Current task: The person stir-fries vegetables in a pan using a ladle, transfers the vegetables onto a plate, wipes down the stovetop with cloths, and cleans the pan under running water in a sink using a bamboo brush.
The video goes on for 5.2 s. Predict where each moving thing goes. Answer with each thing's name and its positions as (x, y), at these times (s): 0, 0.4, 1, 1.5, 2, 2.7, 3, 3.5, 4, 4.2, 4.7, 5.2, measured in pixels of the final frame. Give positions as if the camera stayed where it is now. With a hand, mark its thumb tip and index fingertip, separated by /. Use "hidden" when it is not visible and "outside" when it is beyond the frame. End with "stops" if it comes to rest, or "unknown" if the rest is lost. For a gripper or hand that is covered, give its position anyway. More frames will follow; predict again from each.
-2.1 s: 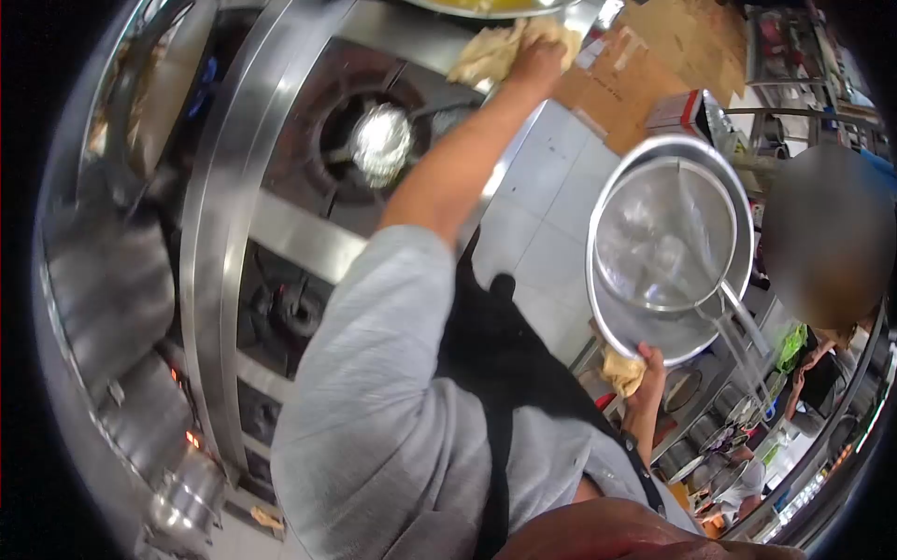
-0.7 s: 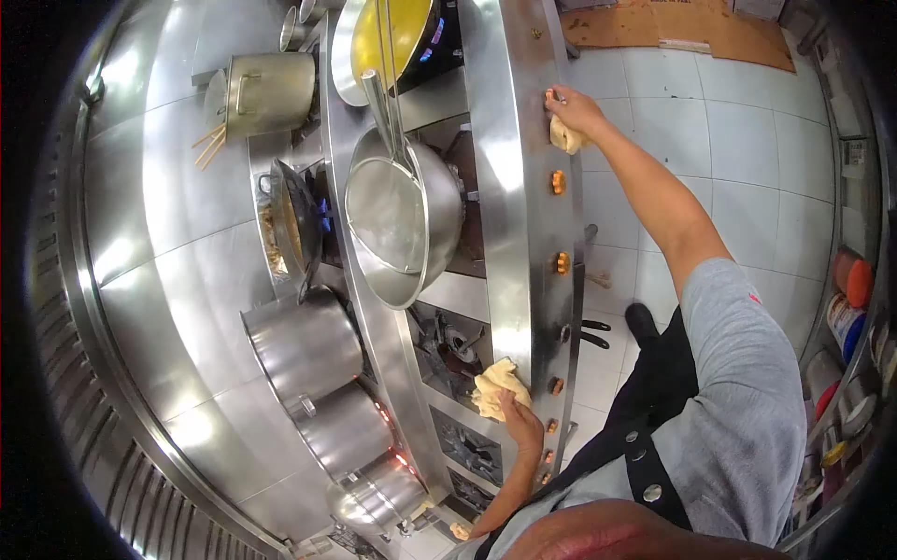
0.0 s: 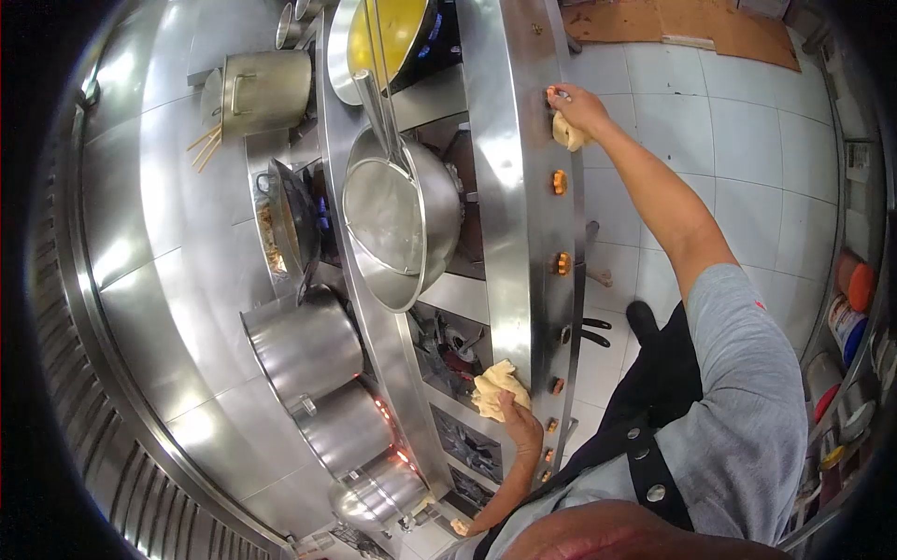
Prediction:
crumpled yellow cloth: (499, 391) (500, 387) (490, 247) (490, 276) (490, 276) (490, 276) (490, 276) (490, 276) (490, 276) (490, 276) (490, 276) hidden
yellow cloth: (568, 130) (569, 128) (705, 342) (510, 447) (499, 455) outside outside (436, 519) (408, 500) (429, 519) (456, 531) (461, 535)
left hand: (515, 404)/(511, 393) (520, 398)/(515, 385) (508, 257)/(483, 232) (583, 523)/(583, 516) (615, 537)/(617, 534) outside outside (442, 521)/(436, 519) (408, 500)/(408, 497) (421, 518)/(420, 515) (457, 534)/(453, 530) (415, 519)/(415, 516)
right hand: (550, 97)/(556, 87) (547, 94)/(558, 89) (709, 325)/(692, 321) (517, 451)/(509, 442) (491, 453)/(494, 439) outside (463, 551)/(455, 542) (458, 532)/(453, 530) (457, 530)/(453, 526) (459, 529)/(455, 525) (456, 533)/(450, 532) (445, 537)/(440, 534)

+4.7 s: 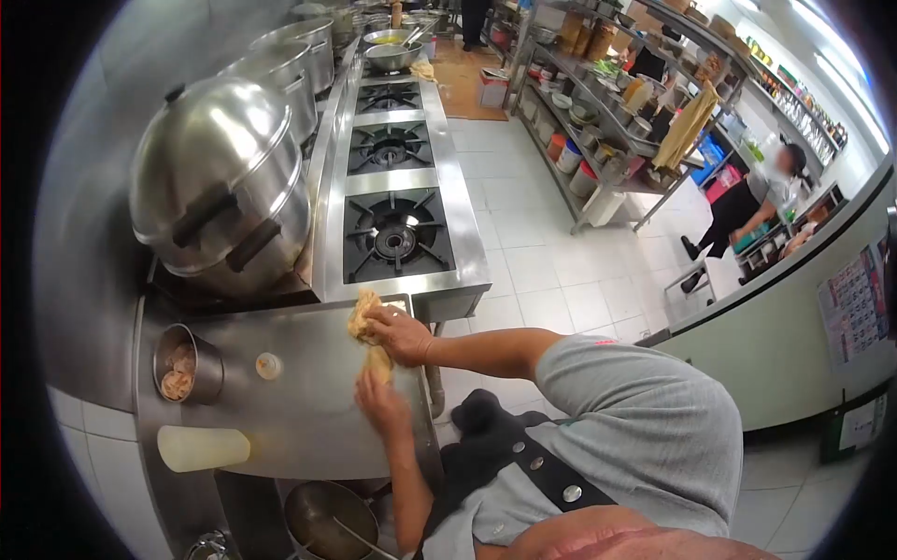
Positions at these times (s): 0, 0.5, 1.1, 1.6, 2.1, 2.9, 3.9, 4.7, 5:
yellow cloth: (377, 364) (391, 394) stops
stained yellow cloth: (364, 316) (374, 320) (385, 324) stops
long metal ladle: (362, 539) (362, 539) (362, 539) (369, 535) (369, 547) (374, 547) (319, 525) (333, 536) (368, 551)
bamboo brush: hidden hidden hidden hidden hidden (327, 542) outside outside outside
left hand: (380, 393)/(365, 376) outside outside unknown
right hand: (382, 342)/(369, 327) (355, 380)/(336, 375) (270, 559)/outside outside/(405, 559) (377, 550)/(385, 547) (401, 541)/(403, 532) (356, 505)/(339, 504) (368, 520)/(361, 516) (393, 541)/(397, 535)

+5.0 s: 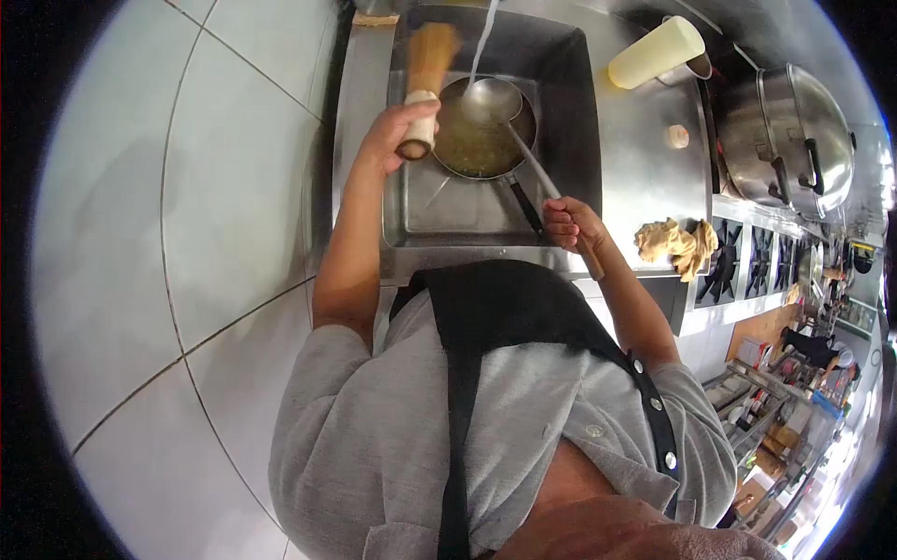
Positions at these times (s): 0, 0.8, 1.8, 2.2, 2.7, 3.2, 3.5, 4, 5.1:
long metal ladle: (533, 164) (540, 166) (526, 158) (517, 156) (638, 207) (663, 179) stops
bamboo brush: (425, 87) (468, 95) (462, 89) (394, 76) (415, 99) (378, 115) (338, 154) (341, 133) (450, 140)
frying pan with black handle: (481, 130) (481, 130) (481, 130) (481, 130) (481, 130) (480, 127) (472, 100) (456, 86) (466, 100)
left hand: (443, 110)/(440, 110) (450, 131)/(455, 102) (438, 135)/(438, 107) (410, 115)/(366, 86) (435, 138)/(397, 110) (406, 160)/(362, 128) (361, 194)/(319, 172) (341, 195)/(367, 146) (469, 145)/(455, 137)
right hand: (551, 200)/(565, 210) (550, 204)/(562, 210) (541, 194)/(558, 204) (534, 202)/(543, 210) (623, 279)/(639, 268) (508, 193)/(522, 186) (510, 98)/(502, 102) (478, 52)/(471, 53) (519, 168)/(527, 173)

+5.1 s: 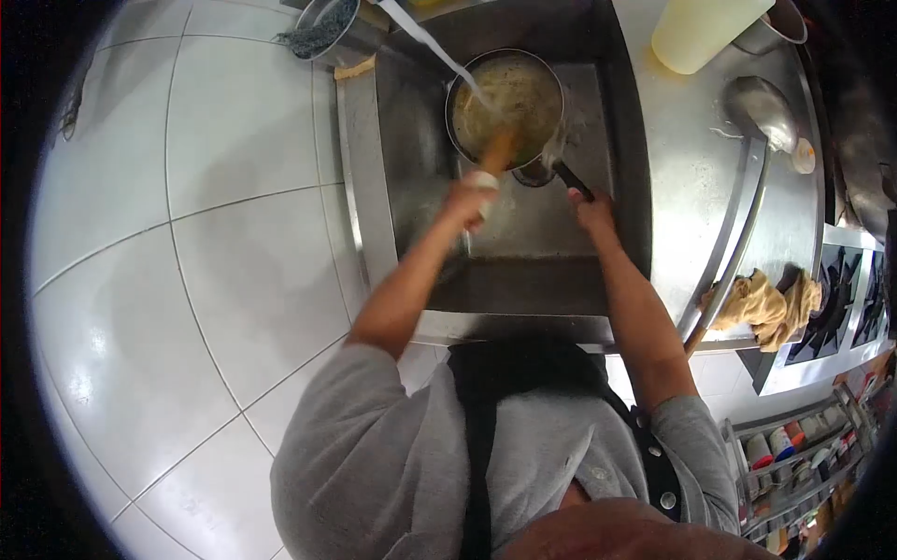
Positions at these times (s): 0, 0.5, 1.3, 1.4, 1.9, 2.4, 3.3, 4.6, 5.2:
bamboo brush: (492, 162) (534, 139) (474, 114) (515, 120) (507, 128) (533, 139) (501, 116) (455, 118) (523, 150)
left hand: (497, 178)/(487, 165) (520, 173)/(509, 161) (508, 144)/(499, 138) (522, 150)/(512, 140) (494, 161)/(490, 126) (536, 158)/(519, 127) (485, 153)/(481, 119) (472, 153)/(459, 136) (512, 196)/(503, 152)
right hand: (573, 189)/(589, 189) (567, 192)/(586, 192) (558, 194)/(576, 195) (562, 187)/(576, 188) (562, 193)/(577, 202) (564, 189)/(584, 191) (559, 187)/(578, 190) (558, 190)/(572, 201) (559, 190)/(573, 198)

